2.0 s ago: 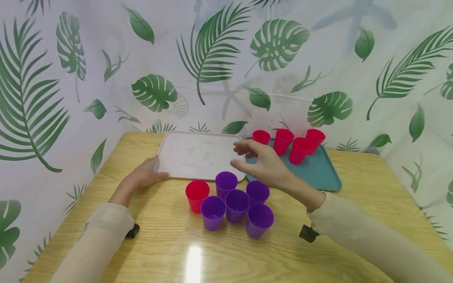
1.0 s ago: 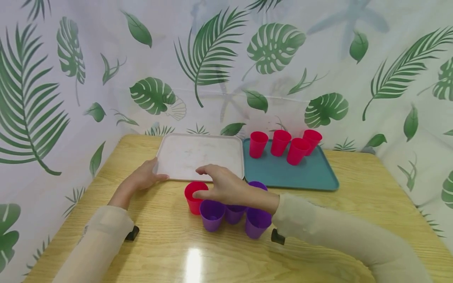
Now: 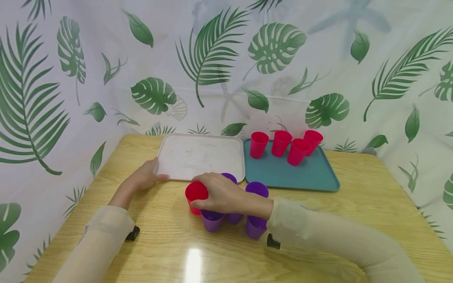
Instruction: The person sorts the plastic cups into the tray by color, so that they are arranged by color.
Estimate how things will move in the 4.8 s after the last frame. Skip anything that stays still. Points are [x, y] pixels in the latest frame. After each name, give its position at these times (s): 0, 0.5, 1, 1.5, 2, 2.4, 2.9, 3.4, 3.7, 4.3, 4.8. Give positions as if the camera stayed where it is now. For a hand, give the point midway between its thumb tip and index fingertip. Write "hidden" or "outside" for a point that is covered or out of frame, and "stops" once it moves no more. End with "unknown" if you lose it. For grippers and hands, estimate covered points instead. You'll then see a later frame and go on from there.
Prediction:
red plastic cup: [197, 197] [197, 196] [200, 185] [213, 160] [247, 138] [272, 138] [281, 144] [275, 154] stops
right hand: [202, 188] [203, 188] [206, 177] [221, 153] [256, 132] [277, 130] [285, 138] [279, 145] [275, 146] [280, 143] [300, 141]

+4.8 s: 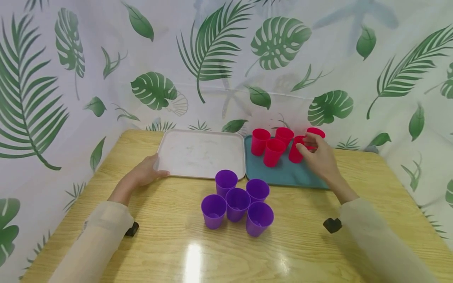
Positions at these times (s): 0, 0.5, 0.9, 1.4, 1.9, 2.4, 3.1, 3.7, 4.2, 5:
right hand: [302, 139] [320, 146] [329, 153] [334, 164] [330, 171] stops

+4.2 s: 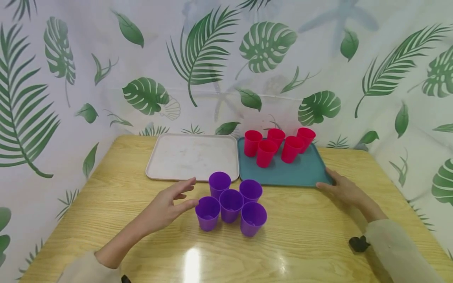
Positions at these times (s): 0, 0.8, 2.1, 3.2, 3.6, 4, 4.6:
purple plastic cup: [207, 213] [208, 213] [174, 192] [173, 135] [182, 132] [186, 136] [187, 142]
left hand: [207, 185] [217, 201] [187, 179] [183, 127] [191, 125] [196, 130] [195, 131]

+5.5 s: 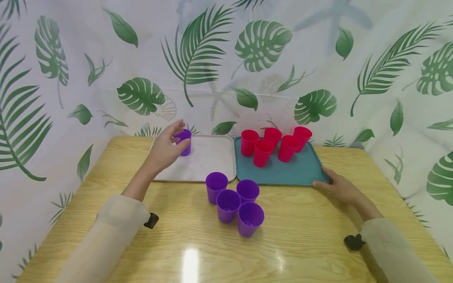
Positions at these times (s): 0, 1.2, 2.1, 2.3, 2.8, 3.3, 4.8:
purple plastic cup: [217, 186] [217, 186] [217, 186] [217, 185] [215, 185] [202, 184] [155, 150]
left hand: [197, 131] [220, 170] [225, 176] [226, 176] [224, 175] [212, 173] [168, 141]

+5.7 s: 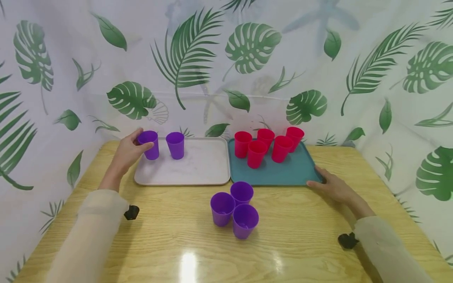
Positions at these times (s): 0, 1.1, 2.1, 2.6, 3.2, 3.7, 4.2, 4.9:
left hand: [161, 136] [152, 135] [166, 133] [191, 148] [213, 174] [224, 188] [231, 194] [232, 197]

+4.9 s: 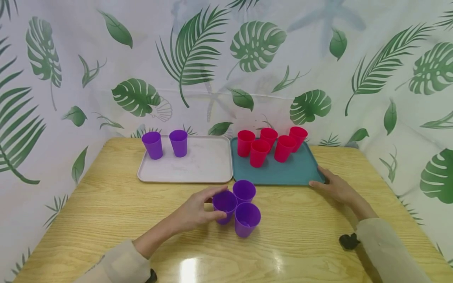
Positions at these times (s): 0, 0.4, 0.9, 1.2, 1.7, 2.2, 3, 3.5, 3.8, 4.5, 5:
purple plastic cup: [224, 207] [221, 205] [209, 195] [206, 186] [211, 167] [213, 155] [206, 145] stops
left hand: [234, 195] [230, 193] [220, 183] [216, 174] [221, 158] [222, 146] [214, 137] [214, 138] [215, 134] [217, 130] [233, 150]

